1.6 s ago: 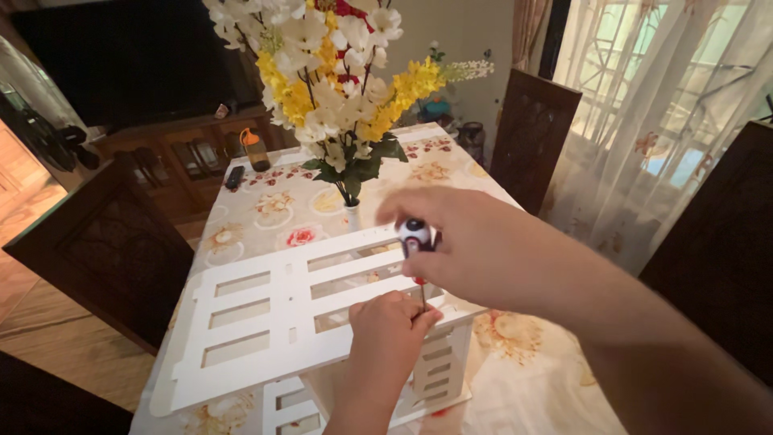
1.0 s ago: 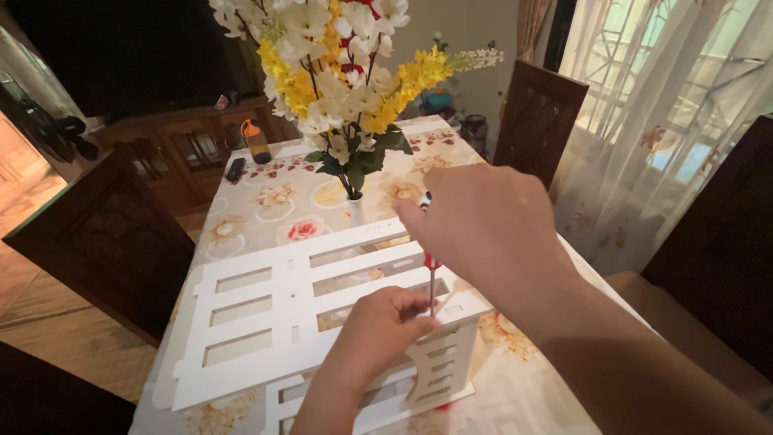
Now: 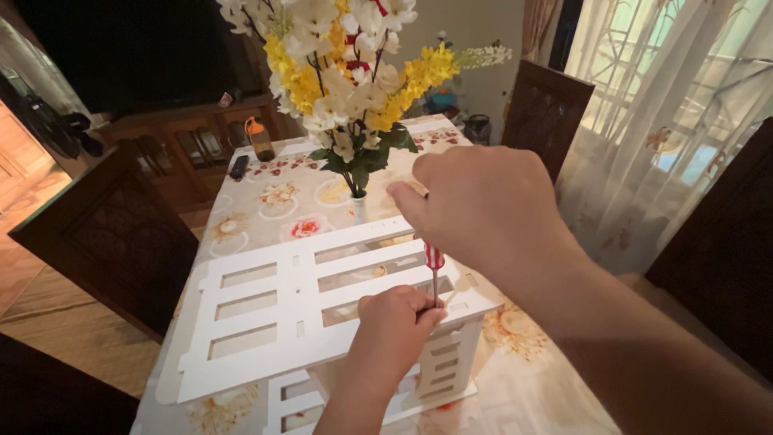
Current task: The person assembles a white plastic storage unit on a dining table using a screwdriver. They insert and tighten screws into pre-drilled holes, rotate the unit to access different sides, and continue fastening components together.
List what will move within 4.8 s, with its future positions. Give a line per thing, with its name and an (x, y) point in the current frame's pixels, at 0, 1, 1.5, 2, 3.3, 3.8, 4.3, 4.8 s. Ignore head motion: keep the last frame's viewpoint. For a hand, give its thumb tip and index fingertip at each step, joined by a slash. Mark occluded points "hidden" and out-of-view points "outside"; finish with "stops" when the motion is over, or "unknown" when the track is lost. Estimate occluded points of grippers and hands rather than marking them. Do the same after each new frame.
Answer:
right hand: (402, 197)/(437, 199) (394, 220)/(468, 234) (430, 222)/(431, 202) (411, 220)/(447, 200) (439, 226)/(416, 203) (419, 210)/(479, 216) (444, 227)/(448, 217) (406, 218)/(475, 229)

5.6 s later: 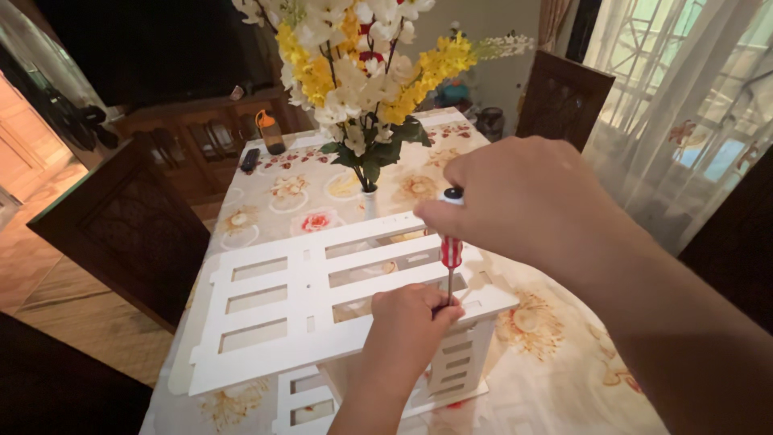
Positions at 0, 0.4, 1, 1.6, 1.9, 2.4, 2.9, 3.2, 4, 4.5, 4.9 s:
screwdriver with stars-and-stripes handle: (451, 250) (441, 239) (460, 241) (446, 250) (457, 249) (453, 245) (462, 237) (462, 242) (454, 240) (447, 236) (457, 241)
right hand: (426, 214)/(467, 199) (421, 237)/(421, 172) (443, 197)/(497, 199) (439, 233)/(427, 218) (434, 217)/(489, 214) (449, 228)/(439, 205) (442, 192)/(488, 192) (444, 196)/(491, 201) (420, 198)/(483, 205) (450, 207)/(433, 183) (429, 186)/(485, 201)

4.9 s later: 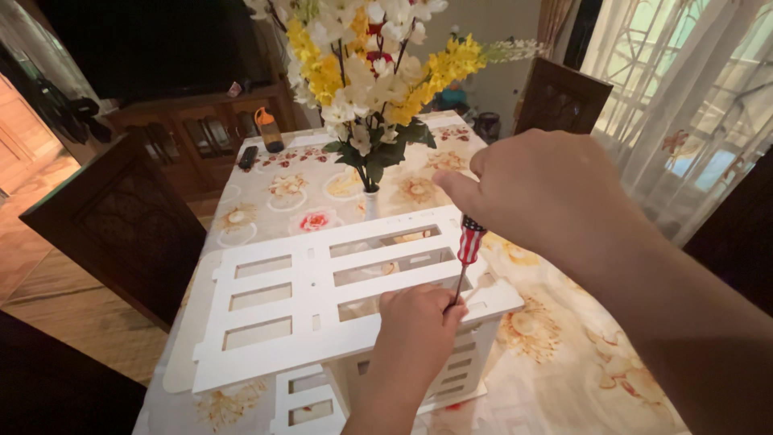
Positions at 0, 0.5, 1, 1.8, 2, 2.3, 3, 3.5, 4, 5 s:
screwdriver with stars-and-stripes handle: (470, 244) (465, 238) (468, 247) (458, 252) (460, 254) (454, 246) (472, 249) (462, 247) (476, 249) (463, 260)
right hand: (444, 188)/(498, 205) (469, 208)/(450, 185) (439, 192)/(500, 207) (440, 209)/(478, 206) (424, 200)/(494, 214) (442, 226)/(443, 181) (444, 193)/(507, 214) (468, 212)/(452, 190) (457, 191)/(518, 215) (431, 210)/(493, 225)

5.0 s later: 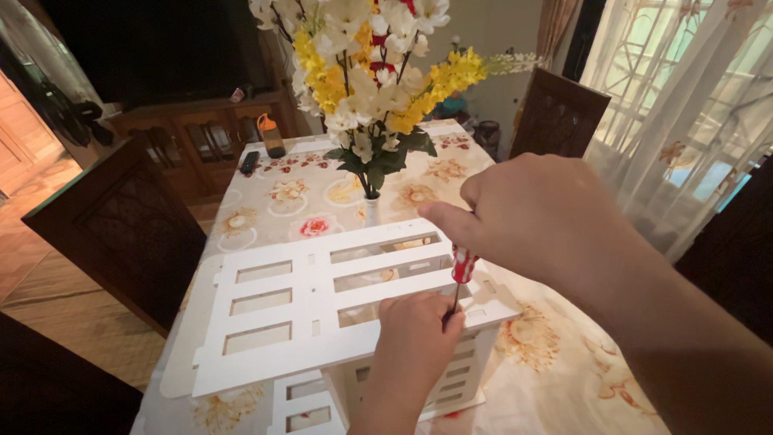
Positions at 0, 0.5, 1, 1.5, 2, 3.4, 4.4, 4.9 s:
screwdriver with stars-and-stripes handle: (463, 266) (461, 262) (472, 262) (466, 257) (469, 262) (468, 253) (462, 253) (480, 259)
right hand: (431, 216)/(492, 231) (467, 245)/(452, 229) (446, 206)/(518, 234) (481, 228)/(462, 212) (450, 205)/(512, 237) (475, 234)/(460, 211) (472, 237)/(449, 200) (465, 204)/(527, 217)

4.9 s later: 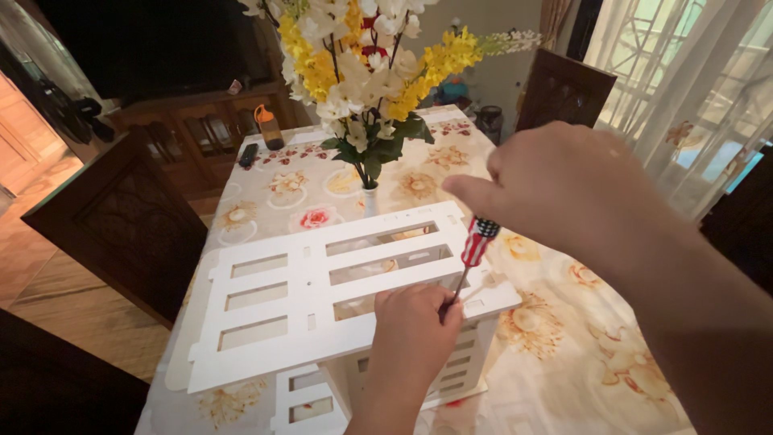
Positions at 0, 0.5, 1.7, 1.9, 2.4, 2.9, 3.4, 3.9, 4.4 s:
screwdriver with stars-and-stripes handle: (475, 248) (468, 241) (463, 242) (466, 246) (464, 236) (468, 246) (490, 279) outside outside
left hand: (460, 306)/(453, 305) (461, 308)/(453, 310) (461, 307)/(453, 308) (461, 307)/(453, 308) (461, 304)/(453, 308) (462, 305)/(454, 304) (421, 311)/(422, 295) outside outside
right hand: (457, 191)/(523, 203) (480, 224)/(451, 192) (465, 209)/(457, 187) (451, 200)/(503, 203) (465, 217)/(438, 162) (438, 195)/(507, 208) (529, 273)/(564, 276) outside outside

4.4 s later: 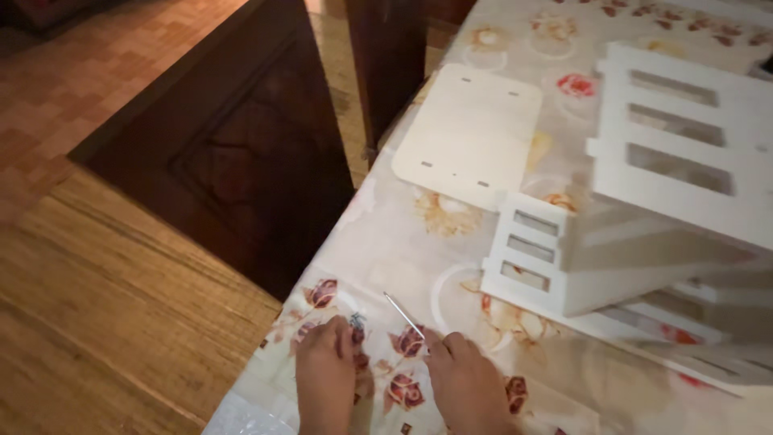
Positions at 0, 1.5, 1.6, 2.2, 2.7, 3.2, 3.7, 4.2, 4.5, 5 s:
screwdriver with stars-and-stripes handle: (418, 330) (574, 174) outside outside outside outside outside outside outside outside
small metal screw: hidden hidden hidden (714, 150) (713, 140) (697, 155) (689, 155) (694, 155) stops
left hand: (347, 329)/(339, 321) (432, 129)/(419, 127) (508, 101)/(486, 101) (718, 139)/(691, 135) (728, 139)/(695, 143) (697, 154)/(684, 154) (689, 158)/(673, 161) (694, 160)/(675, 153) (703, 163)/(682, 162) (702, 163)/(684, 167)
right hand: (428, 365)/(428, 333) (607, 145)/(619, 125) outside outside outside outside outside outside outside outside

